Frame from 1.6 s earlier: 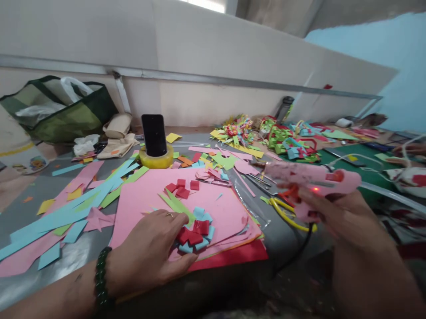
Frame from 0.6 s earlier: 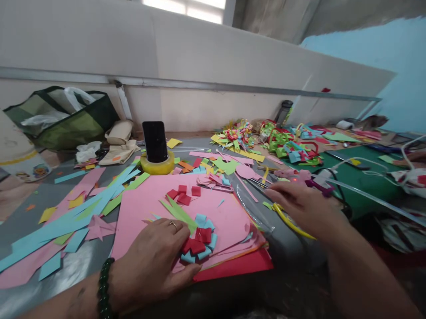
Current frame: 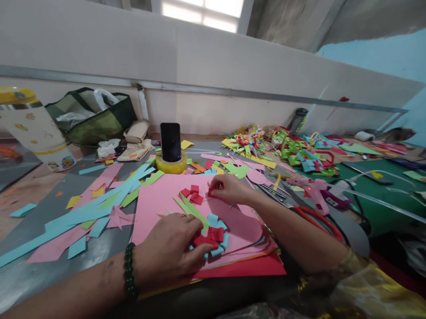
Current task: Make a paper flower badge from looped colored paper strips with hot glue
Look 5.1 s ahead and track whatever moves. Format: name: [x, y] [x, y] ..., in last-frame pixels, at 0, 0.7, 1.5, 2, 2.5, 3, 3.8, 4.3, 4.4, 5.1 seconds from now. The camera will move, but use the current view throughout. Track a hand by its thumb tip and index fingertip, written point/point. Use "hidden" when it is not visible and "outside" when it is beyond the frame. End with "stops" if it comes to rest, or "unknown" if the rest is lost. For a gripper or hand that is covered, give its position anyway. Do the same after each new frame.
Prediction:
red looped paper petal: [210, 192] [202, 218] [208, 224] [208, 224] [208, 222] [208, 223] hidden hidden hidden hidden
left hand: [209, 241]/[197, 242] [201, 218]/[202, 225] [189, 235]/[211, 236] [194, 237]/[209, 240] [193, 236]/[212, 238] [187, 230]/[202, 222] [183, 230]/[203, 211] [193, 212]/[196, 209] [190, 201]/[188, 204] [184, 190]/[179, 202]
right hand: [214, 193]/[212, 192] [205, 215]/[204, 217] [213, 216]/[208, 219] [212, 216]/[206, 217] [226, 220]/[213, 228] [218, 224]/[208, 234] [219, 220]/[206, 228] [209, 184]/[212, 193] [211, 182]/[213, 191] [209, 233]/[218, 219]

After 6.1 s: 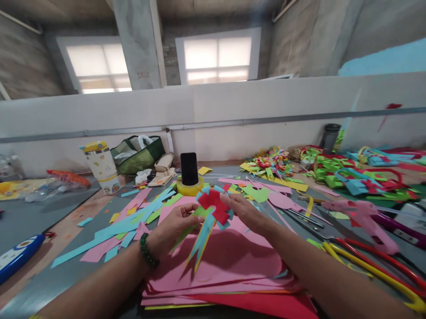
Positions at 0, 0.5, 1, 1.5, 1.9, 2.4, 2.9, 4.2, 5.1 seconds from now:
paper flower badge with ribbon tails: [214, 207] [196, 195] [195, 191] [205, 203] [186, 189] [199, 196] [197, 198] [203, 226] [201, 227]
left hand: [212, 218]/[208, 216] [202, 204]/[200, 211] [203, 208]/[200, 207] [211, 217]/[213, 222] [193, 199]/[192, 205] [204, 215]/[205, 217] [208, 216]/[209, 220] [189, 205]/[180, 207] [164, 182]/[155, 191]
right hand: [221, 192]/[221, 210] [230, 190]/[232, 203] [252, 168]/[236, 172] [216, 198]/[215, 206] [264, 163]/[265, 174] [224, 195]/[217, 210] [231, 189]/[229, 179] [242, 177]/[241, 188] [211, 236]/[214, 245]

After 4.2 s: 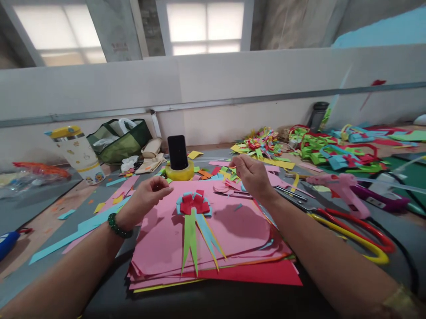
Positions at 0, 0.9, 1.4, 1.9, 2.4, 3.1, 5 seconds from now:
left hand: [178, 188]/[169, 191] [148, 165]/[139, 176] [135, 162]/[131, 176] [151, 169]/[146, 172] [159, 174]/[159, 171] [165, 180]/[166, 176] unknown
right hand: [232, 155]/[231, 168] [201, 217]/[205, 225] [243, 152]/[246, 175] [234, 160]/[229, 167] [239, 153]/[233, 158] [264, 142]/[276, 136] [240, 155]/[242, 149]

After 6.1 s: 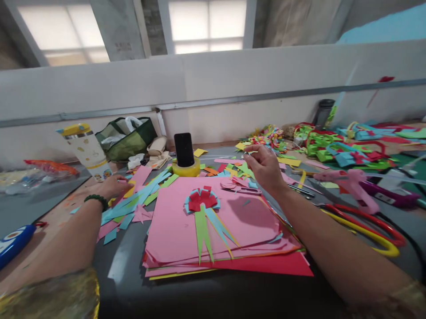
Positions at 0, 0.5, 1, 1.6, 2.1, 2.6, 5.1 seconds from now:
right hand: [243, 156]/[244, 152] [241, 155]/[242, 152] [239, 156]/[241, 154] [238, 158]/[239, 155] [237, 158]/[238, 157] [239, 158]/[240, 156] [254, 151]/[250, 149]

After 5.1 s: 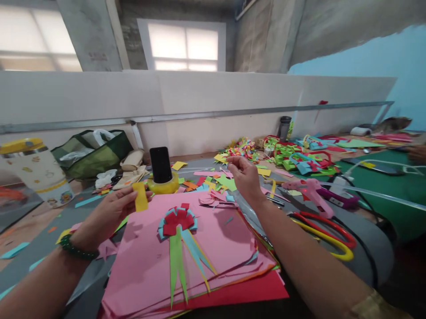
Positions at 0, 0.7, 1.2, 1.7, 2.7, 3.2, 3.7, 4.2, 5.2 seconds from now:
small yellow paper strip: hidden [182, 196] [187, 195] [188, 197] [188, 205] [191, 209] [192, 210] [191, 213] [189, 204]
right hand: [229, 163]/[226, 161] [191, 204]/[184, 201] [188, 198]/[194, 203] [189, 198]/[196, 202] [193, 203]/[192, 201] [197, 205]/[190, 204] [190, 207]/[191, 209] [191, 210]/[192, 211] [191, 199]/[196, 205]

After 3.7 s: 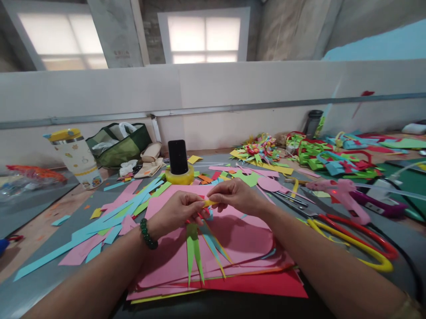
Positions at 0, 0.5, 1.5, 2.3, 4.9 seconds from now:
small yellow paper strip: [208, 203] [207, 205] [205, 196] [212, 206] [224, 230]
left hand: [211, 202]/[210, 215] [213, 203]/[208, 216] [208, 195]/[207, 204] [217, 206]/[210, 218] [223, 227]/[218, 233]
right hand: [207, 199]/[207, 202] [208, 203]/[208, 204] [208, 192]/[212, 198] [214, 204]/[221, 207] unknown

